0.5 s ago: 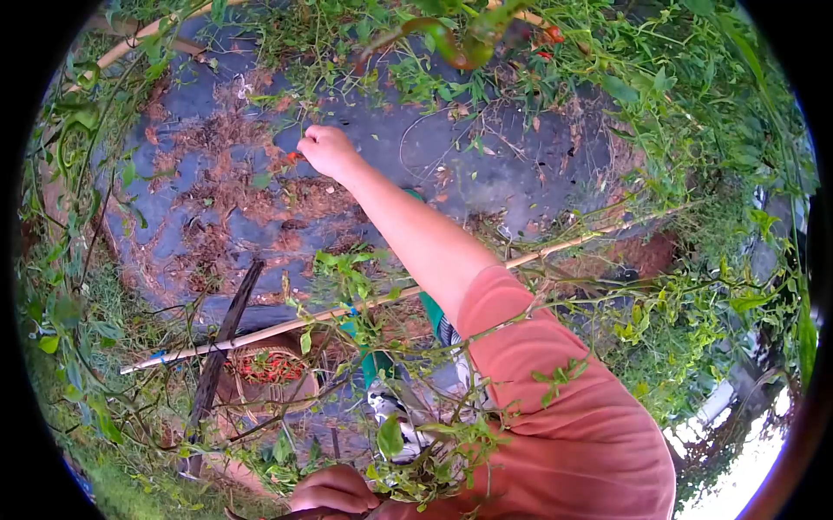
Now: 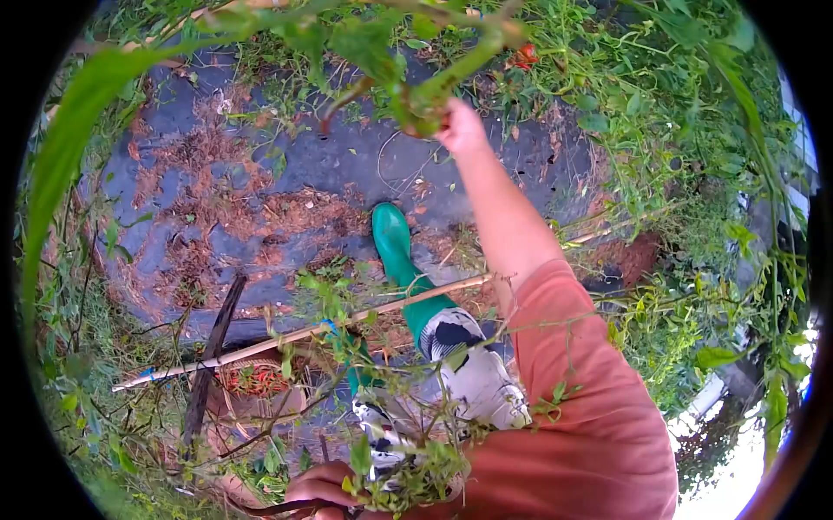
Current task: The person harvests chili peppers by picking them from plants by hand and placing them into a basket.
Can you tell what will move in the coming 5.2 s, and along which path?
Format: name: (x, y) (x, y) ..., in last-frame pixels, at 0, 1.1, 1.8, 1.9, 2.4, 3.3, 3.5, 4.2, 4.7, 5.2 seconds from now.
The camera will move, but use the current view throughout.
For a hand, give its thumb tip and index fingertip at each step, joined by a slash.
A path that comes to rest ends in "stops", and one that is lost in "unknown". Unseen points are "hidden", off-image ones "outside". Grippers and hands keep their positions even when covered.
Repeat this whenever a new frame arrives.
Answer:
bunch of long curved chili peppers: (302, 506) (327, 474) (324, 466) (324, 462) (324, 463) (320, 460) (317, 462) (314, 455) stops
small handful of red chili peppers: (444, 122) (514, 137) (520, 119) (521, 115) (525, 103) (539, 121) (537, 115) (531, 92) (541, 93) (541, 100)
left hand: outside/(347, 496) (352, 479)/(363, 465) (352, 475)/(366, 465) (352, 473)/(370, 460) (348, 469)/(371, 457) (350, 468)/(366, 462) (347, 469)/(370, 464) (342, 465)/(360, 458) stops
right hand: (440, 91)/(437, 94) (532, 108)/(530, 102) (519, 116)/(513, 110) (506, 121)/(508, 106) (529, 83)/(528, 84) (554, 99)/(549, 104) (558, 100)/(551, 101) (540, 80)/(539, 80) (551, 97)/(550, 89) (546, 89)/(550, 82)

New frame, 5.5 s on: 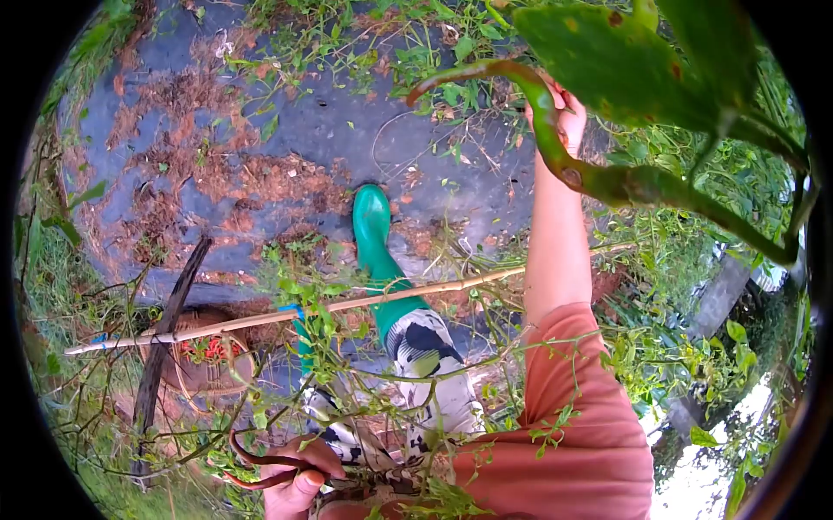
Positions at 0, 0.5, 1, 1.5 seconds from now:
bunch of long curved chili peppers: (284, 467) outside hidden (185, 469)
small handful of red chili peppers: (549, 151) (518, 218) (548, 372) (256, 519)
left hand: (318, 481)/(336, 468) outside unknown
right hand: (568, 84)/(563, 69) (525, 193)/(524, 187) (559, 358)/(552, 343) (223, 510)/(216, 499)

